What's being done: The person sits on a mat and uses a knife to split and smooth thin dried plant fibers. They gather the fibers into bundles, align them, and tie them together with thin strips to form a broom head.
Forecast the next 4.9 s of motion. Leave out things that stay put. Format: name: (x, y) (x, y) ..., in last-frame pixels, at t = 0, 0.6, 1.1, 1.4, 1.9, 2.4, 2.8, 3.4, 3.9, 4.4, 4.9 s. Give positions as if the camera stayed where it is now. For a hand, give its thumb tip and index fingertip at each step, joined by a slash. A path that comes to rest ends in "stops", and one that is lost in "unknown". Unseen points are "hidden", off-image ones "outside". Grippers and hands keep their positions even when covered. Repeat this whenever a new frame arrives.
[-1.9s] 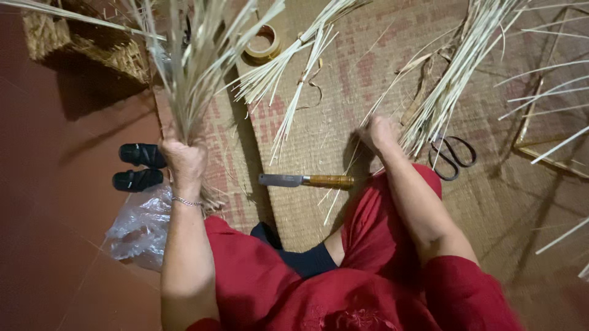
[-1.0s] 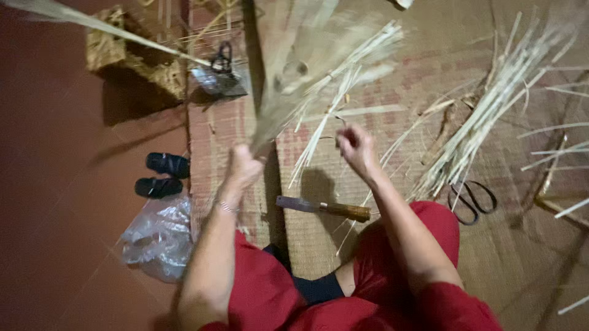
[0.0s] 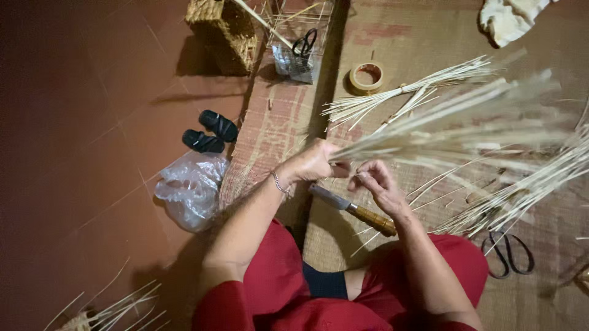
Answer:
large bundle of long pale fibers: (354, 152) (323, 126) (365, 170) (359, 162) (354, 166) (361, 173) (365, 180) (363, 177) (349, 137) (359, 149) (365, 144)
thin tying strip: (357, 174) (375, 162) (363, 166) (357, 169) (367, 163) (368, 170) (371, 179) (368, 189) (352, 145) (359, 151) (364, 145)
left hand: (345, 177)/(349, 170) (328, 140)/(325, 126) (363, 186)/(373, 145) (353, 171)/(369, 150) (346, 170)/(353, 157) (362, 168)/(358, 167) (366, 181)/(367, 177) (367, 181)/(372, 174) (346, 137)/(350, 138) (355, 149)/(359, 145) (365, 146)/(364, 144)
right hand: (362, 174)/(359, 170) (378, 164)/(376, 167) (364, 171)/(360, 171) (361, 173)/(357, 172) (369, 169)/(372, 165) (374, 165)/(377, 163) (378, 171)/(380, 168) (377, 166)/(378, 167) (370, 158)/(376, 145) (367, 157)/(362, 164) (364, 157)/(360, 150)

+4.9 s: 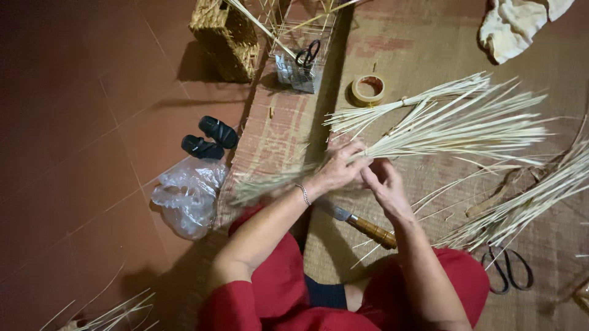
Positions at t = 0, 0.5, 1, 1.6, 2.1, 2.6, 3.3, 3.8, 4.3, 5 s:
large bundle of long pale fibers: (368, 154) (375, 154) (372, 160) (377, 166) (368, 166) (384, 167) (382, 164) (383, 162) (393, 163) (434, 154)
thin tying strip: (367, 154) (373, 154) (369, 160) (375, 164) (364, 164) (380, 163) (380, 160) (381, 158) (392, 158) hidden
left hand: (369, 156)/(368, 154) (369, 154)/(367, 152) (368, 154)/(362, 158) (370, 164)/(382, 149) (357, 150)/(361, 147) (379, 149)/(374, 147) (378, 147)/(377, 143) (387, 145)/(384, 145) (390, 149)/(385, 155) (359, 194)/(360, 164)
right hand: (368, 167)/(363, 160) (375, 160)/(373, 147) (371, 164)/(372, 160) (378, 165)/(379, 158) (376, 166)/(382, 156) (384, 166)/(394, 156) (386, 162)/(396, 152) (388, 161)/(392, 148) (397, 160)/(398, 145) (440, 148)/(439, 145)

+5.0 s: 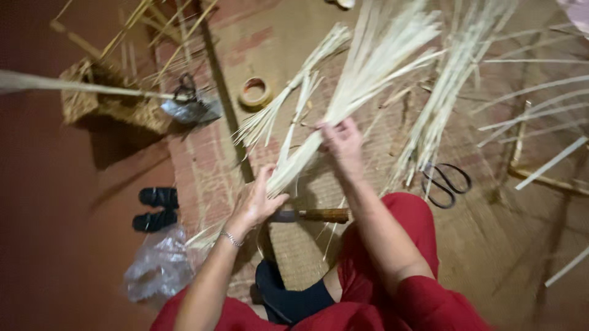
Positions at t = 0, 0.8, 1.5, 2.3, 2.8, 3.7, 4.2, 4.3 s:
large bundle of long pale fibers: (326, 129) (374, 113) (339, 115) (342, 107) (348, 110) (333, 117) (306, 45) (310, 35)
left hand: (286, 197)/(273, 170) (300, 244)/(301, 229) (305, 227)/(312, 215) (278, 251)/(278, 245) (236, 235)/(233, 240) (211, 223)/(212, 218) (233, 152)/(227, 148) (241, 138)/(235, 134)
right hand: (323, 123)/(325, 119) (378, 106)/(367, 99) (330, 108)/(309, 103) (338, 71)/(328, 75) (404, 45)/(392, 55) (411, 63)/(403, 83) (374, 106)/(366, 109) (373, 104)/(366, 107)

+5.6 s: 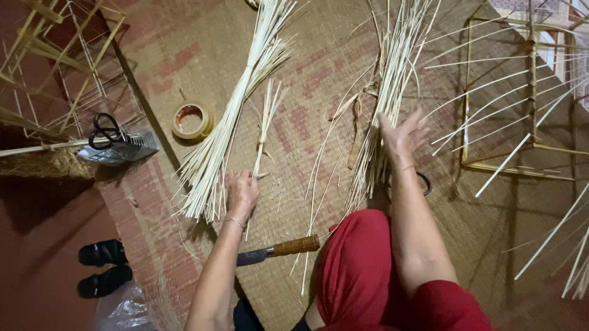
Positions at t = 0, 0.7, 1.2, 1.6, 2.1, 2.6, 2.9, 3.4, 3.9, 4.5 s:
loose pile of pale fibers: (392, 92) (406, 97) (395, 95) (385, 96) (366, 123) stops
single long pale strip: (320, 156) (313, 156) (292, 131) (262, 124) (273, 130) (271, 147) (267, 148) (305, 144) (317, 139) (280, 107)
left hand: (253, 179)/(251, 176) (312, 158)/(307, 157) (293, 145)/(290, 143) (270, 138)/(265, 137) (275, 142)/(273, 138) (275, 171)/(274, 161) (265, 168)/(265, 166) (231, 168)/(231, 167) (265, 180)/(267, 174) (205, 183)/(198, 178)
right hand: (380, 114)/(422, 105) (399, 124)/(412, 111) (390, 115)/(397, 99) (375, 119)/(400, 97) (281, 201)/(275, 195) (278, 196)/(276, 197) (277, 193)/(274, 196) (300, 169)/(296, 164) (308, 156)/(306, 152) (271, 147)/(269, 140)

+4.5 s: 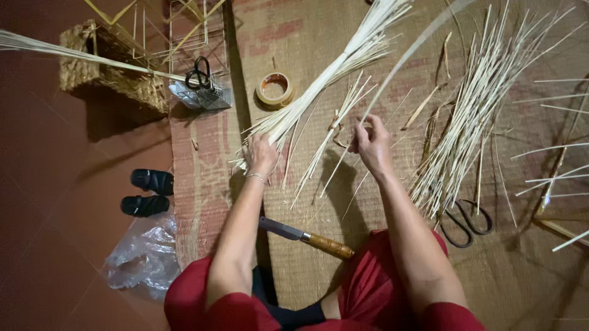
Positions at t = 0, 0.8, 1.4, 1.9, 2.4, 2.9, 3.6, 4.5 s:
large bundle of long pale fibers: (335, 68) (346, 84) (340, 78) (379, 82) (356, 98) (343, 104) (342, 129) (350, 139)
single long pale strip: (379, 92) (335, 121) (339, 119) (390, 103) (358, 118) (439, 140) (512, 159) (484, 143)
left hand: (274, 144)/(270, 137) (296, 163)/(300, 165) (294, 163)/(291, 163) (284, 199)/(276, 199) (315, 150)/(315, 142) (336, 125)/(340, 125) (348, 142)/(348, 131) (347, 154)/(350, 143)
right hand: (357, 126)/(356, 120) (327, 140)/(327, 144) (336, 131)/(334, 135) (379, 109)/(373, 111) (344, 134)/(339, 135) (423, 137)/(414, 139) (481, 171)/(515, 146) (379, 145)/(383, 141)

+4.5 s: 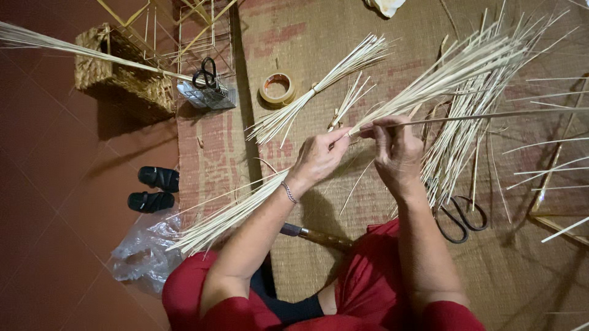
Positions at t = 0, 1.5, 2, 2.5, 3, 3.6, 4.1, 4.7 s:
single long pale strip: (469, 118) (467, 120) (468, 114) (466, 117) (465, 131) (464, 69) (468, 114) (450, 83)
left hand: (345, 137)/(349, 129) (339, 133)/(342, 129) (337, 135)/(339, 129) (341, 133)/(339, 129) (340, 133)/(343, 126) (340, 141)/(343, 141) (339, 137)/(339, 138) (340, 140)/(338, 144)
right hand: (374, 124)/(378, 121) (377, 121)/(374, 119) (370, 124)/(367, 122) (372, 123)/(371, 122) (369, 127)/(369, 124) (369, 120)/(367, 120) (375, 122)/(373, 120) (395, 112)/(393, 107)

